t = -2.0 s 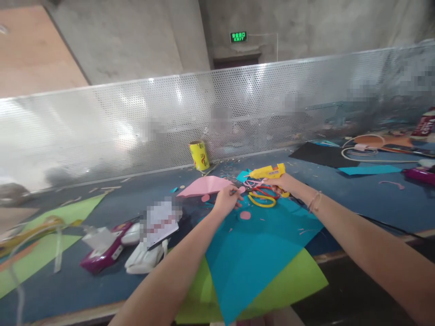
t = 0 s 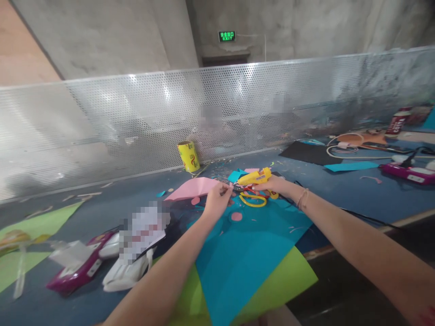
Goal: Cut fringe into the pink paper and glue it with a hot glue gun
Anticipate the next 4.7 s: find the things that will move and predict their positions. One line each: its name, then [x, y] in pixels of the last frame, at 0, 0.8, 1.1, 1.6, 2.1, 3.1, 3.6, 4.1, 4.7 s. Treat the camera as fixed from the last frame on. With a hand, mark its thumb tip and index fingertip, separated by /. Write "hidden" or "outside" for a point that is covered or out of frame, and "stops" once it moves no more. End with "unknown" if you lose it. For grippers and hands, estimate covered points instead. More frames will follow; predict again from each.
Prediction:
yellow hot glue gun: [256, 177] [257, 177] [257, 177] [259, 176] [259, 175] [259, 175] [261, 172] [282, 153] [272, 165]
small pink paper circle: [231, 186] [231, 185] [231, 185] [232, 186] [232, 186] [232, 186] [232, 186] [236, 191] [238, 192]
thin pink paper strips: [243, 187] [243, 187] [243, 187] [243, 187] [244, 187] [245, 186] [246, 184] [257, 177] [255, 180]
left hand: [235, 186]/[232, 190] [235, 185]/[231, 190] [235, 185]/[232, 190] [234, 187]/[232, 191] [232, 189]/[231, 191] [232, 189]/[230, 191] [231, 189]/[230, 191] [237, 192]/[233, 195] [236, 194]/[235, 198]
right hand: [253, 191]/[248, 184] [253, 190]/[249, 184] [253, 190]/[247, 181] [253, 188]/[250, 184] [253, 187]/[248, 180] [253, 187]/[247, 177] [254, 184]/[256, 185] [267, 162]/[273, 164] [265, 171]/[268, 171]

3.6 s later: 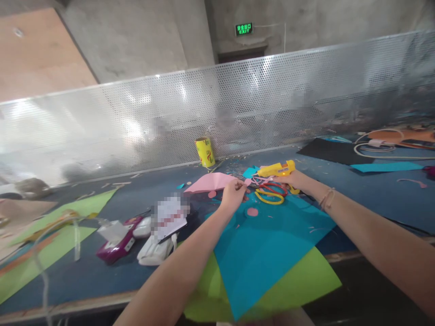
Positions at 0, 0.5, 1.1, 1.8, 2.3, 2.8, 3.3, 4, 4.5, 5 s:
yellow hot glue gun: [279, 169] [303, 150] [291, 163] [302, 150] [275, 174] stops
thin pink paper strips: [262, 181] [274, 174] [271, 177] [274, 175] [261, 185] stops
right hand: [270, 181]/[272, 182] [286, 159]/[292, 161] [283, 169]/[285, 169] [289, 159]/[291, 160] [268, 185]/[267, 185] unknown

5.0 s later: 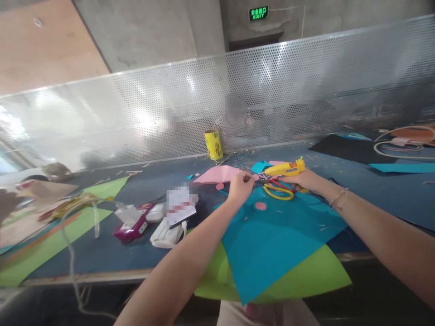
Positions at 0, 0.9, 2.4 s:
small pink paper circle: [256, 177] [261, 194] [248, 196]
small pink paper circle: [260, 206] [260, 206] [252, 179]
left hand: [255, 179]/[254, 181] [257, 193]/[257, 195] [250, 179]/[251, 182]

